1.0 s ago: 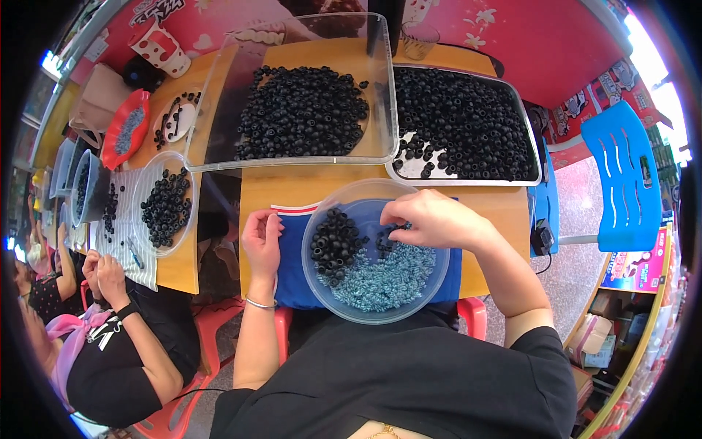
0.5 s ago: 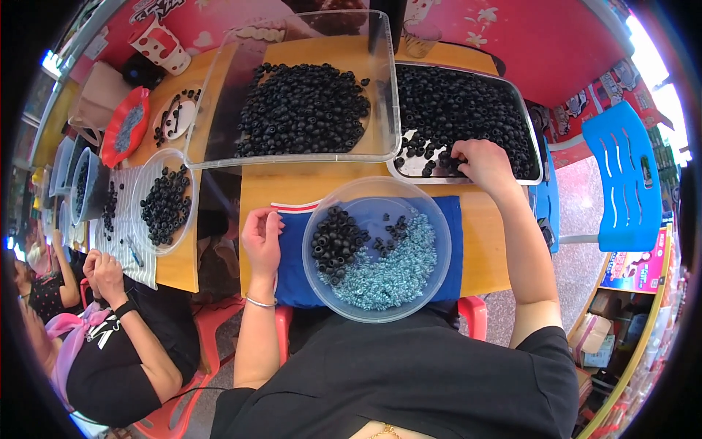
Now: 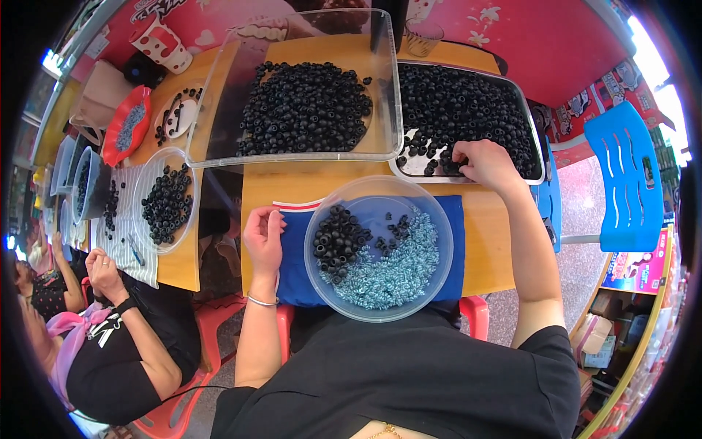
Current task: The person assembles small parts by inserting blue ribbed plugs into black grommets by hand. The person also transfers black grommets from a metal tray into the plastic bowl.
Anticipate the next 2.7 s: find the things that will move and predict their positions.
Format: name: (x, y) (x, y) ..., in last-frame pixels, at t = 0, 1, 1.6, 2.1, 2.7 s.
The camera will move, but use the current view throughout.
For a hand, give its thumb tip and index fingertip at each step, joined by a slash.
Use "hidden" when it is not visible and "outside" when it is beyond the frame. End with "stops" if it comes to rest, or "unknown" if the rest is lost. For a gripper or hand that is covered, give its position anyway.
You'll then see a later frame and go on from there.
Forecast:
small black grommet: hidden (452, 144) (426, 165) (377, 239) hidden
left hand: (278, 209)/(280, 208) (278, 209)/(280, 208) (314, 223)/(308, 211) (377, 250)/(378, 236) (333, 243)/(329, 236)
right hand: (468, 163)/(462, 155) (457, 141)/(456, 140) (430, 173)/(428, 164) (381, 243)/(381, 236) (423, 193)/(419, 184)

